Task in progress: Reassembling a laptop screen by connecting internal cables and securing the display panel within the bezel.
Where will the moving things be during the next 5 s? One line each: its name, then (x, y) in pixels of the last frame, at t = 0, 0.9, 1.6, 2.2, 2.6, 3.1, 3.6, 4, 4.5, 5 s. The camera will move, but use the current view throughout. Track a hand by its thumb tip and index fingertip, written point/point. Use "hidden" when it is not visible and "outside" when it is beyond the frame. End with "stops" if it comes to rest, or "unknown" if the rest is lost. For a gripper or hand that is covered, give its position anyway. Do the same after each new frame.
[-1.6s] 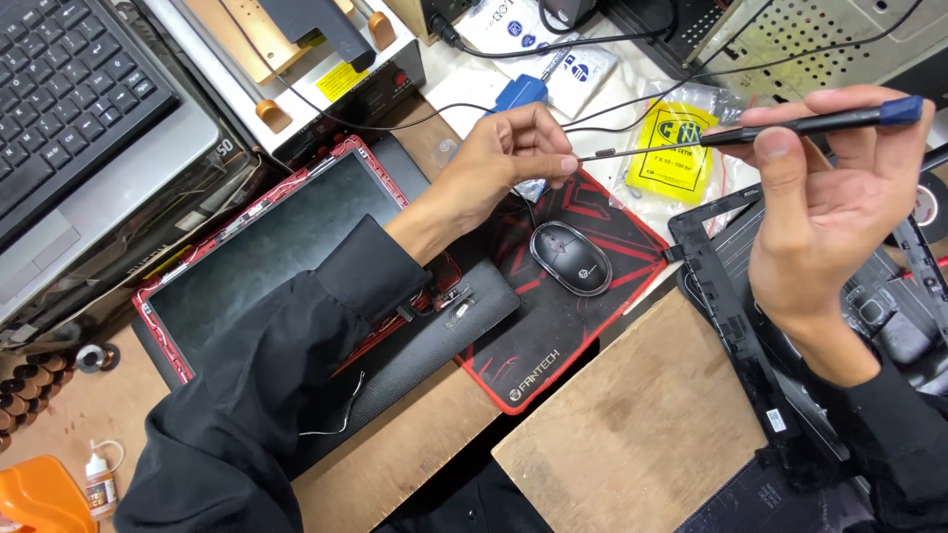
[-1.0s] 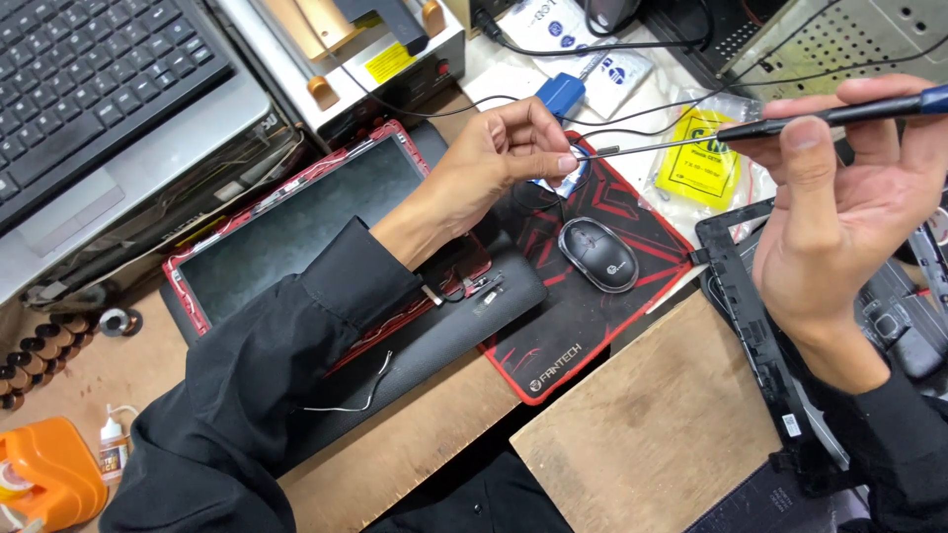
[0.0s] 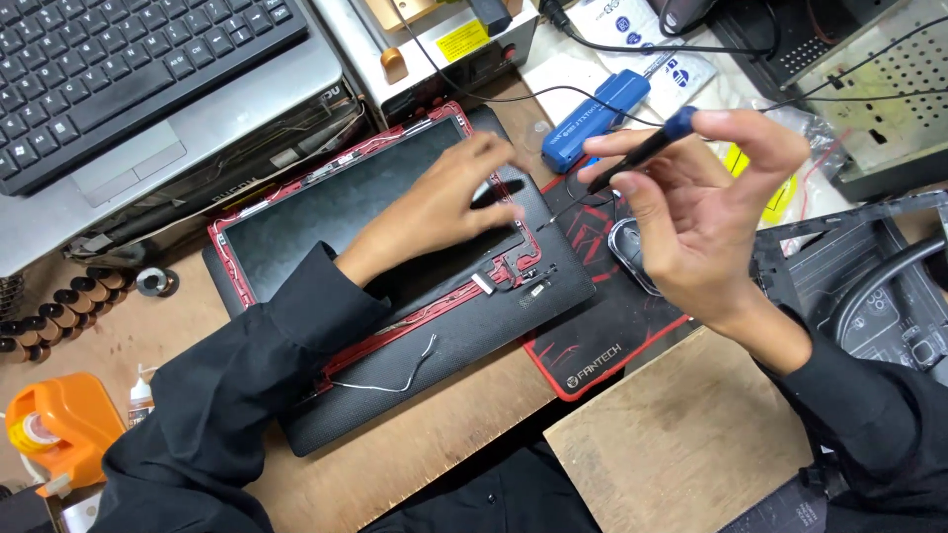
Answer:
black screwdriver with blue cap: (622, 164) (559, 176) (561, 180) (593, 167) (794, 148) (822, 175) (825, 175) (825, 182) (907, 155) (943, 156)
left hand: (527, 214)/(528, 177) (518, 234)/(527, 194) (520, 234)/(530, 193) (522, 237)/(530, 195) (577, 213)/(579, 183) (645, 172)/(640, 184) (646, 176)/(643, 189) (668, 174)/(659, 180) (711, 141)/(706, 150) (710, 150)/(711, 154)
right hand: (626, 172)/(696, 142) (559, 171)/(612, 139) (579, 173)/(615, 154) (588, 169)/(643, 110) (815, 124)/(865, 97) (832, 161)/(872, 132) (829, 165)/(863, 139) (829, 176)/(855, 153) (945, 146)/outside outside

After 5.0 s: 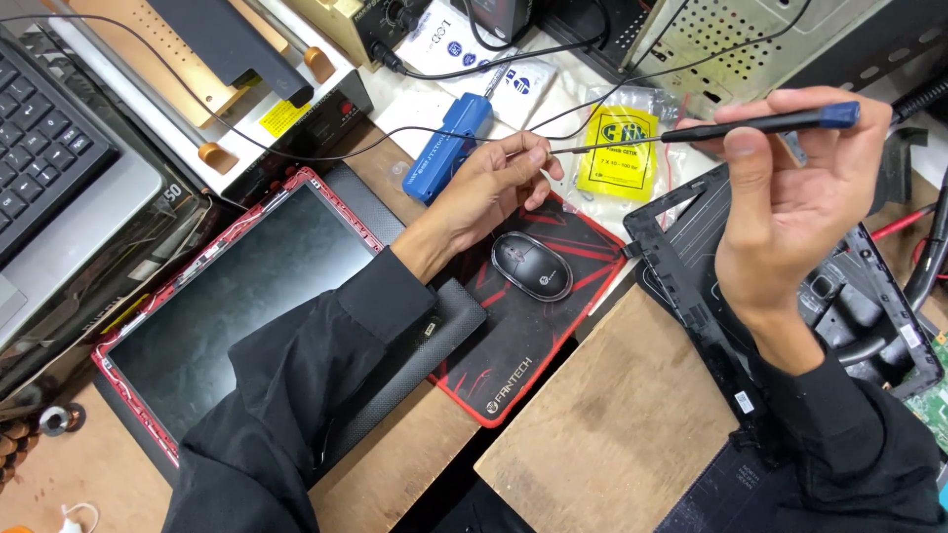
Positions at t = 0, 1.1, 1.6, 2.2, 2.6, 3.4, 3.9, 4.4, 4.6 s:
black screwdriver with blue cap: (702, 132) (693, 137) (740, 118) (788, 103) (793, 105) (800, 106) stops
left hand: (546, 155)/(549, 158) (549, 161)/(550, 174) (551, 155)/(557, 162) (542, 217)/(574, 225) (532, 209)/(588, 175) (580, 169)/(561, 144) (562, 165)/(561, 139) (579, 164)/(560, 153) (585, 168)/(561, 155)
right hand: (747, 119)/(788, 113) (725, 118)/(778, 118) (781, 95)/(838, 98) (860, 85)/(893, 73) (869, 92)/(901, 74) (887, 96)/(916, 75) (892, 102)/(924, 79) stops

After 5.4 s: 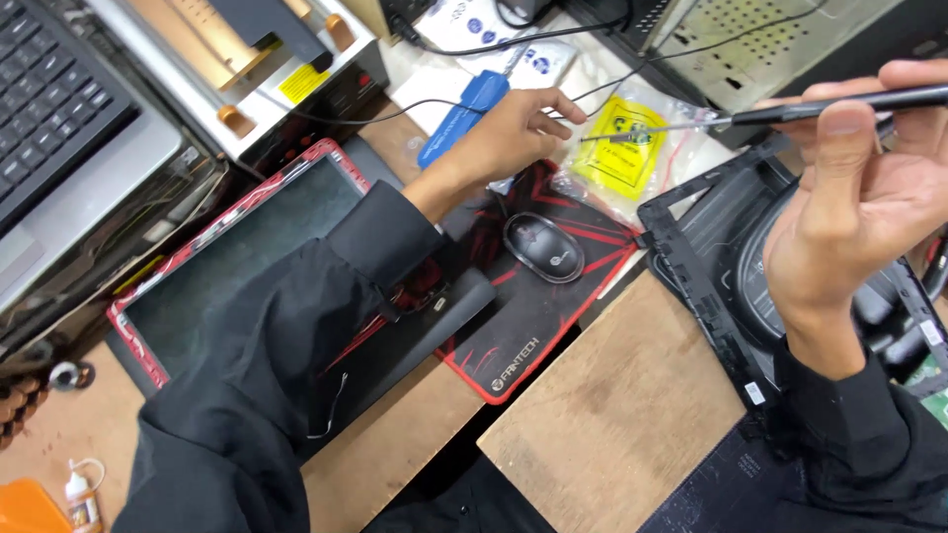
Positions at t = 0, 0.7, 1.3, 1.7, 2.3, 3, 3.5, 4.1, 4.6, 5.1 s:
black screwdriver with blue cap: (770, 116) (446, 217) (402, 255) (382, 269) (382, 259) (384, 257) (517, 151) (638, 244) (589, 191) (591, 216)
left hand: (547, 141)/(580, 126) (414, 250)/(425, 215) (408, 301)/(408, 244) (391, 311)/(401, 278) (389, 320)/(409, 296) (391, 335)/(419, 302) (401, 319)/(392, 322) (424, 321)/(393, 317) (547, 252)/(535, 239) (709, 191)/(722, 180)
right hand: (855, 95)/(882, 77) (461, 208)/(496, 172) (426, 257)/(434, 238) (396, 273)/(385, 256) (393, 249)/(412, 214) (408, 250)/(397, 231) (504, 146)/(530, 116) (656, 255)/(643, 243) (596, 236)/(594, 222) (836, 315)/(875, 297)

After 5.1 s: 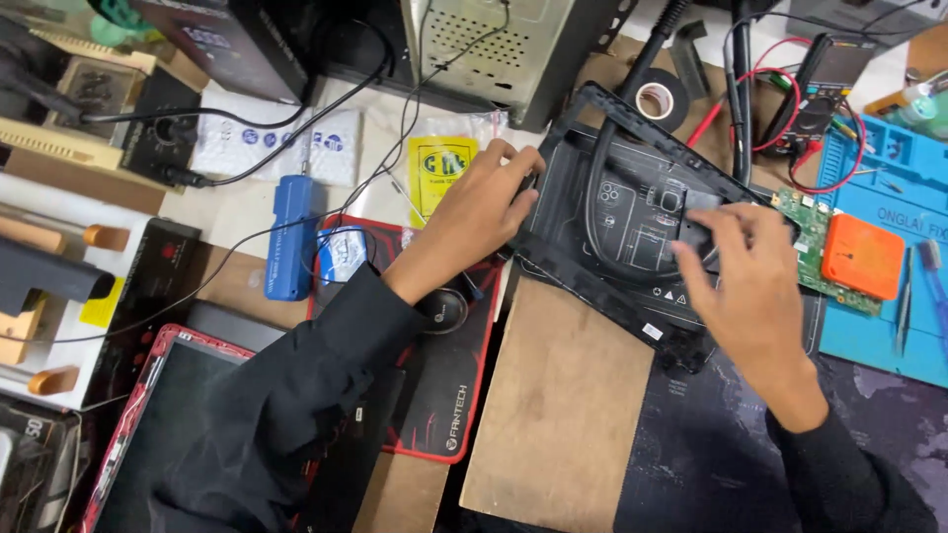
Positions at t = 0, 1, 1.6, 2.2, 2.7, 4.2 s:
black Acer screen bezel: (652, 222) (677, 254) (222, 355) (7, 472) (64, 406) (182, 458)
left hand: (531, 195)/(536, 181) (507, 202)/(506, 198) outside outside outside (295, 524)/(286, 505)

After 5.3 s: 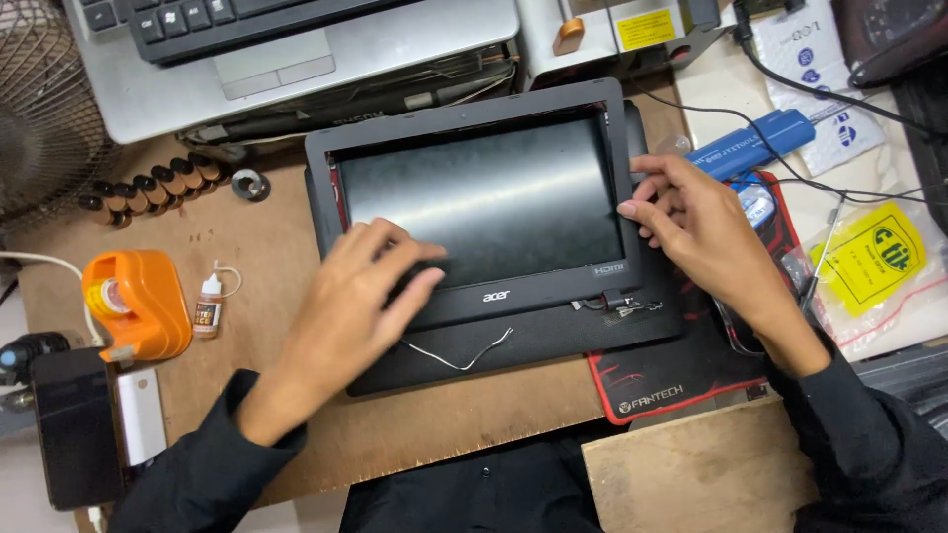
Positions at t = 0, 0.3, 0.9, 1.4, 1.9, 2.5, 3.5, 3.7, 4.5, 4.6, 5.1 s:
black Acer screen bezel: (474, 204) (468, 213) (475, 210) (481, 222) (475, 240) (499, 171) (497, 105) (492, 111) (489, 128) (497, 129) (508, 135)
laptop display panel in red lid: (477, 210) (477, 210) (477, 210) (480, 222) (474, 240) (499, 171) (499, 91) (495, 95) (494, 112) (502, 114) (514, 113)
left hand: (438, 276)/(437, 261) (333, 274)/(323, 235) (361, 282)/(329, 232) (344, 273)/(319, 222) (347, 247)/(347, 210) (343, 177)/(317, 70) (614, 125)/(599, 33) (673, 78)/(652, 66) (697, 75)/(636, 126) (697, 85)/(634, 136) (642, 117)/(638, 110)
right hand: (627, 208)/(629, 167) (608, 210)/(628, 171) (611, 211)/(621, 165) (609, 221)/(641, 172) (611, 212)/(627, 189) (661, 150)/(666, 85) (677, 123)/(704, 96) (699, 127)/(732, 87) (780, 111)/(789, 91) (751, 129)/(767, 100) (737, 136)/(737, 107)

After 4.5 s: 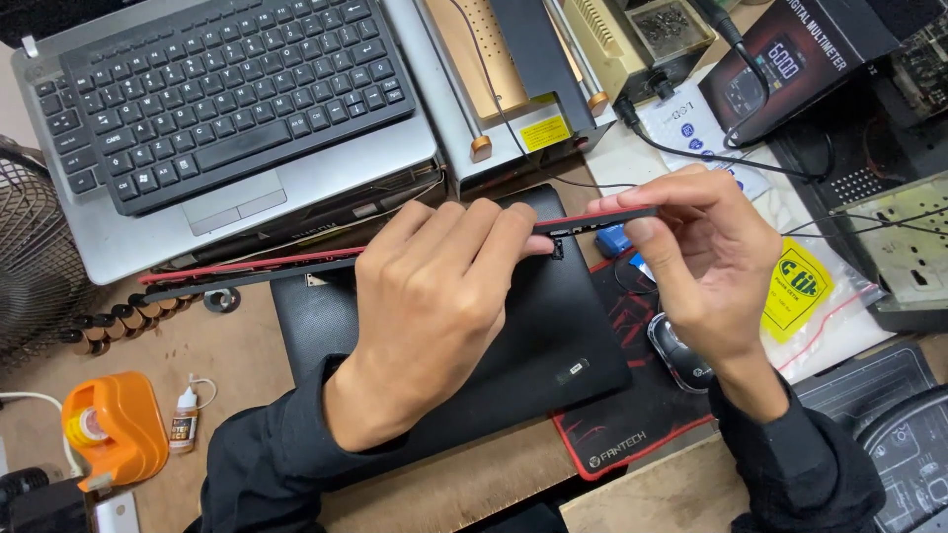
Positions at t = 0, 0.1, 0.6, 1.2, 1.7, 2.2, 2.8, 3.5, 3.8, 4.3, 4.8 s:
black Acer screen bezel: (400, 259) (405, 260) (413, 265) (412, 233) (413, 236) (402, 217) (402, 219) (397, 223) (366, 224) (378, 220) (359, 183)
laptop display panel in red lid: (400, 249) (406, 252) (412, 259) (418, 231) (426, 235) (426, 217) (434, 215) (431, 220) (404, 221) (401, 219) (368, 187)
left hand: (543, 209)/(509, 248) (543, 217)/(509, 257) (515, 239)/(510, 235) (432, 236)/(423, 219) (417, 238)/(403, 237) (311, 235)/(299, 252) (213, 244)/(242, 218) (203, 242)/(231, 222) (185, 206)/(196, 231) (220, 162)/(241, 196) (144, 140)/(163, 174)
right hand: (628, 214)/(630, 199) (608, 231)/(614, 209) (594, 241)/(590, 219) (544, 220)/(539, 194) (482, 223)/(477, 210) (332, 237)/(330, 212) (311, 232)/(321, 211) (259, 231)/(289, 220) (278, 188)/(296, 169) (411, 128)/(425, 130) (564, 160)/(568, 154)

